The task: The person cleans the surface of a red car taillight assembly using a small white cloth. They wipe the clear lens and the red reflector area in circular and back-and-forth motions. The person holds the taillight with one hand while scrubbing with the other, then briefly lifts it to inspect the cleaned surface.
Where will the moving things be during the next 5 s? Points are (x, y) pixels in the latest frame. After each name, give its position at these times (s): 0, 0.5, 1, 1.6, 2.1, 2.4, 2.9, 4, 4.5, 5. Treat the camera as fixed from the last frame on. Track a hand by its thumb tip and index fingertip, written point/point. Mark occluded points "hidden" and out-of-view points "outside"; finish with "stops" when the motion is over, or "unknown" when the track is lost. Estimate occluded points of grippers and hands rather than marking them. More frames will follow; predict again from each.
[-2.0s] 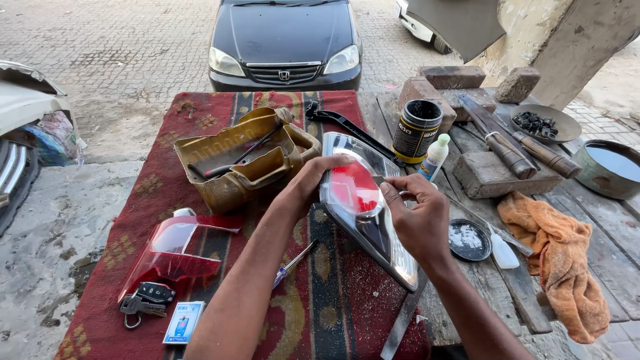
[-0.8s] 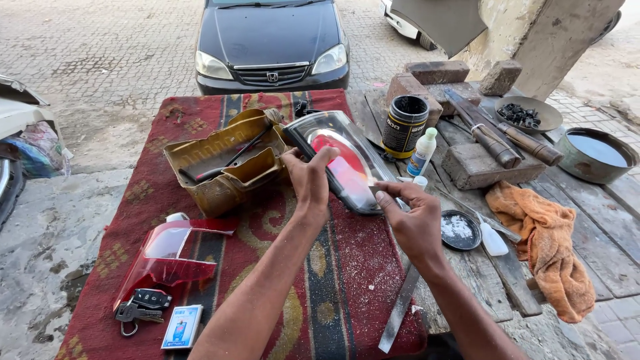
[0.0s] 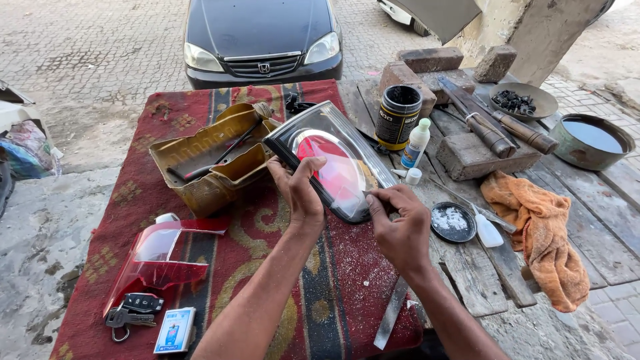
car taillight with clear lens and red reflector: (329, 161) (329, 161) (328, 160) (330, 159) (345, 152) (335, 172) stops
small thin metal scraper blade: (366, 194) (361, 203) (359, 209) (387, 216) (403, 197) (405, 196) (402, 186) (381, 202) (372, 199) (372, 192)
left hand: (320, 156)/(290, 155) (318, 158)/(287, 156) (315, 155)/(288, 156) (314, 155)/(286, 157) (235, 127)/(283, 133) (286, 122)/(293, 138) (310, 156)/(305, 146) stops
right hand: (370, 201)/(368, 197) (364, 209)/(360, 205) (361, 214)/(359, 211) (385, 201)/(384, 200) (401, 177)/(399, 177) (393, 180)/(395, 178) (406, 190)/(406, 182) (381, 208)/(378, 207) (378, 201)/(375, 200) (377, 196)/(371, 194)

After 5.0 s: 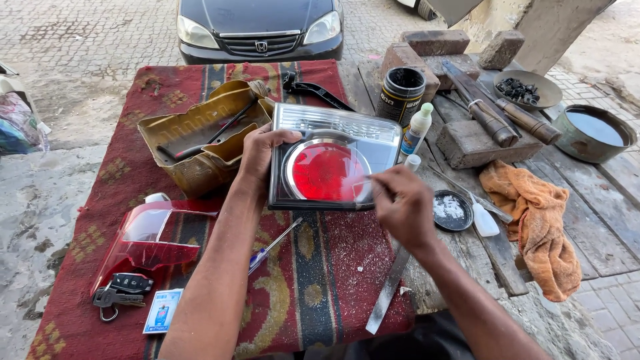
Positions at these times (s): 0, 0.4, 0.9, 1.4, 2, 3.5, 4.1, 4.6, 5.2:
small thin metal scraper blade: (369, 178) (374, 184) (378, 186) (377, 186) (375, 190) (378, 192) (371, 188) (378, 180) (377, 183)
right hand: (375, 183)/(368, 180) (379, 190)/(375, 188) (380, 194)/(377, 191) (382, 193)/(380, 190) (380, 198)/(376, 195) (380, 200)/(376, 196) (374, 197)/(371, 193) (382, 188)/(379, 186) (382, 189)/(378, 187)

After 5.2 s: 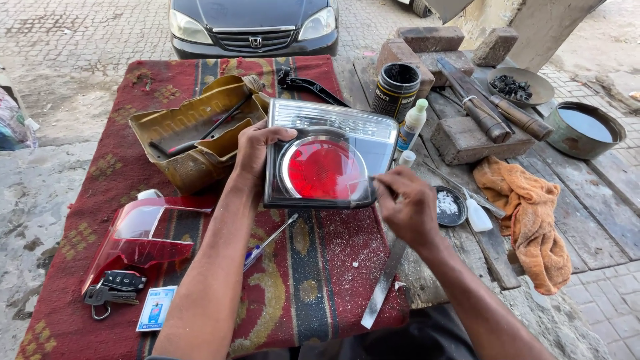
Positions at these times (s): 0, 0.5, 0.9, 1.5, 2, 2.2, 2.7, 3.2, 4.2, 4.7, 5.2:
small thin metal scraper blade: (373, 179) (373, 181) (377, 177) (364, 187) (367, 181) (359, 190) (381, 187) (380, 190) (366, 206) (379, 202) (382, 198)
right hand: (377, 185)/(373, 183) (377, 189)/(372, 187) (379, 181)/(378, 179) (367, 196)/(363, 193) (370, 188)/(366, 185) (363, 198)/(357, 195) (385, 192)/(383, 186) (383, 198)/(380, 193) (372, 217)/(368, 212) (381, 210)/(377, 206) (387, 209)/(384, 206)

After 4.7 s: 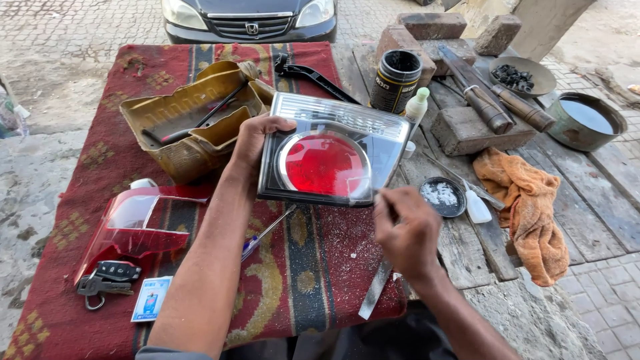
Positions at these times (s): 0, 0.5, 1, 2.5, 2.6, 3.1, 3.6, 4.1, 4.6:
small thin metal scraper blade: (378, 192) (382, 189) (377, 189) (356, 186) (365, 175) (373, 174) (369, 176) (377, 175) (370, 180)
left hand: (294, 130)/(294, 117) (296, 129)/(296, 116) (295, 129)/(297, 117) (298, 127)/(297, 130) (300, 126)/(299, 130) (299, 127)/(297, 124) (301, 128)/(297, 117) stops
right hand: (380, 200)/(376, 196) (387, 200)/(383, 196) (380, 199)/(377, 195) (359, 195)/(354, 194) (368, 185)/(365, 183) (378, 182)/(374, 179) (373, 184)/(367, 182) (384, 184)/(380, 181) (376, 190)/(372, 187)

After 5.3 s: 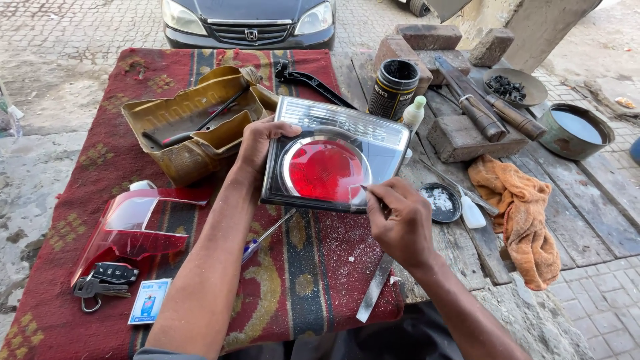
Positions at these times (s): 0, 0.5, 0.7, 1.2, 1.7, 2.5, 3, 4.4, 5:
small thin metal scraper blade: (365, 188) (365, 188) (370, 188) (383, 183) (377, 189) (384, 189) (384, 186) (361, 193) (393, 177)
right hand: (370, 197)/(366, 193) (371, 197)/(367, 193) (376, 198)/(372, 194) (388, 188)/(385, 185) (379, 197)/(375, 194) (387, 198)/(384, 195) (389, 195)/(385, 192) (365, 201)/(358, 197) (397, 181)/(397, 176)

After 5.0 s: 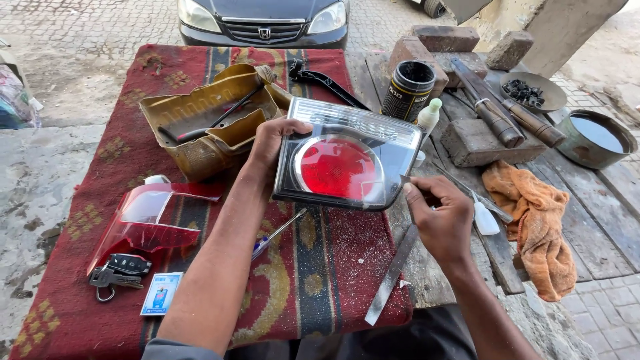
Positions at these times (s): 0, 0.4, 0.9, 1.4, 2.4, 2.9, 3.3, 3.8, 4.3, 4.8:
car taillight with clear lens and red reflector: (344, 154) (351, 153) (346, 165) (340, 162) (335, 158) stops
small thin metal scraper blade: (405, 180) (408, 177) (399, 175) (392, 171) (382, 180) (381, 176) (396, 165) (385, 168) (378, 172) (374, 174)
left hand: (311, 132)/(310, 121) (322, 130)/(315, 122) (344, 155)/(302, 137) (317, 157)/(298, 138) (306, 153)/(289, 141) (302, 149)/(286, 138) (302, 150)/(288, 139) (309, 157)/(294, 141) (308, 157)/(292, 139) (307, 152)/(290, 138)
right hand: (410, 184)/(409, 180) (411, 177)/(412, 172) (402, 179)/(403, 173) (397, 179)/(393, 174) (383, 190)/(380, 186) (385, 185)/(380, 183) (396, 173)/(392, 169) (386, 174)/(382, 171) (381, 181)/(376, 177) (375, 185)/(370, 180)

